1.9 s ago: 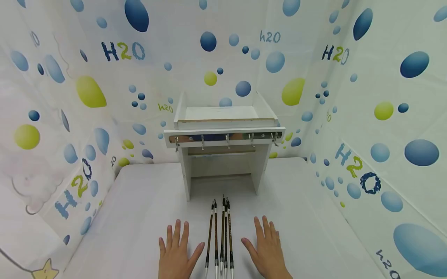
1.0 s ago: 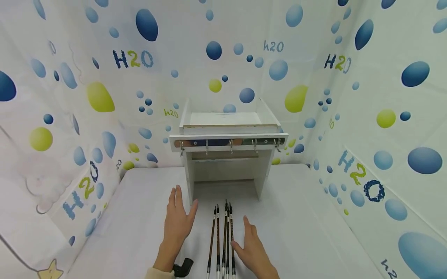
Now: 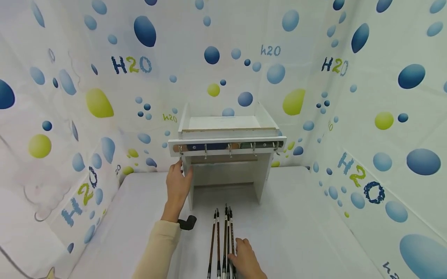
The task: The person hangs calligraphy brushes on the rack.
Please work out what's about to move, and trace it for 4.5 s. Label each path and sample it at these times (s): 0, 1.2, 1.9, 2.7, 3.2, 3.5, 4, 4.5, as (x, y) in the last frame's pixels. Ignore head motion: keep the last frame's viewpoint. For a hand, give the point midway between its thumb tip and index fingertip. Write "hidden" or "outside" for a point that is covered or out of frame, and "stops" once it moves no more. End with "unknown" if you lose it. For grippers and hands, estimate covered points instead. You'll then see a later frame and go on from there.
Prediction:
brown calligraphy brush: (233, 245) (231, 239) (247, 214) (271, 199) (273, 198) stops
right hand: (227, 247) (227, 248) (241, 222) (264, 206) (266, 205) stops

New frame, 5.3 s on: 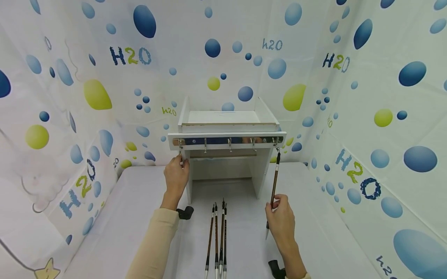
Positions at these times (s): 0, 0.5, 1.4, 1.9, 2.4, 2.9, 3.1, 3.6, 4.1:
brown calligraphy brush: (273, 195) (271, 194) (270, 185) stops
right hand: (266, 201) (265, 199) (262, 195) (261, 191) (261, 191) (265, 185) (265, 184) (257, 191) (245, 203)

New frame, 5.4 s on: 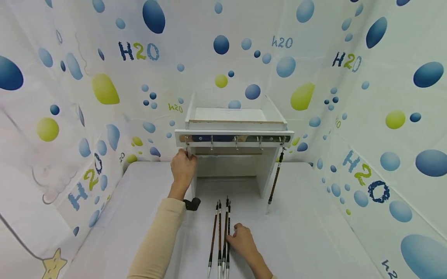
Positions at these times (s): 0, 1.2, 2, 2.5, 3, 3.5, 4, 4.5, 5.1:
dark calligraphy brush: (228, 238) (229, 238) (233, 232) (236, 224) (238, 214) (243, 205) (252, 194) (256, 192) (256, 191)
right hand: (226, 232) (223, 237) (227, 229) (230, 222) (232, 216) (238, 208) (246, 198) (251, 195) (250, 193)

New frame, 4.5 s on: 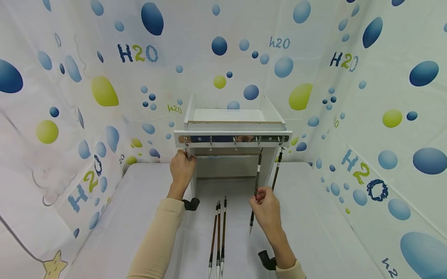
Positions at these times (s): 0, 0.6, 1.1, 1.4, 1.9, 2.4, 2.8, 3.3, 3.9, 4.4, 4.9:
dark calligraphy brush: (256, 191) (255, 190) (255, 189) (256, 189) (256, 189) (258, 190) (258, 191) (257, 191) (257, 191) (256, 187) (255, 180)
right hand: (250, 195) (249, 192) (251, 191) (251, 192) (251, 190) (253, 191) (253, 192) (253, 192) (252, 192) (250, 189) (249, 184)

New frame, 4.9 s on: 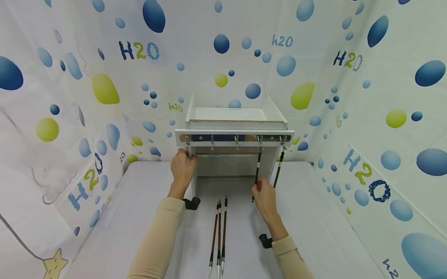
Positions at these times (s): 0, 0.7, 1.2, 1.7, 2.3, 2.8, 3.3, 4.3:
right hand: (250, 184) (249, 181) (251, 181) (248, 185) (231, 207) (224, 225) (220, 233) (220, 234)

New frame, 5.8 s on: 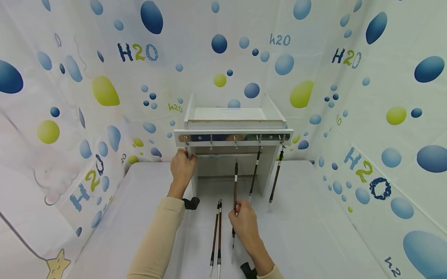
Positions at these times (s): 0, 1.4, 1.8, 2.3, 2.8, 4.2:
reddish-brown calligraphy brush: (235, 205) (235, 193) (235, 192) (235, 185) (235, 180) (232, 178)
right hand: (229, 208) (229, 197) (229, 196) (228, 192) (228, 186) (256, 146)

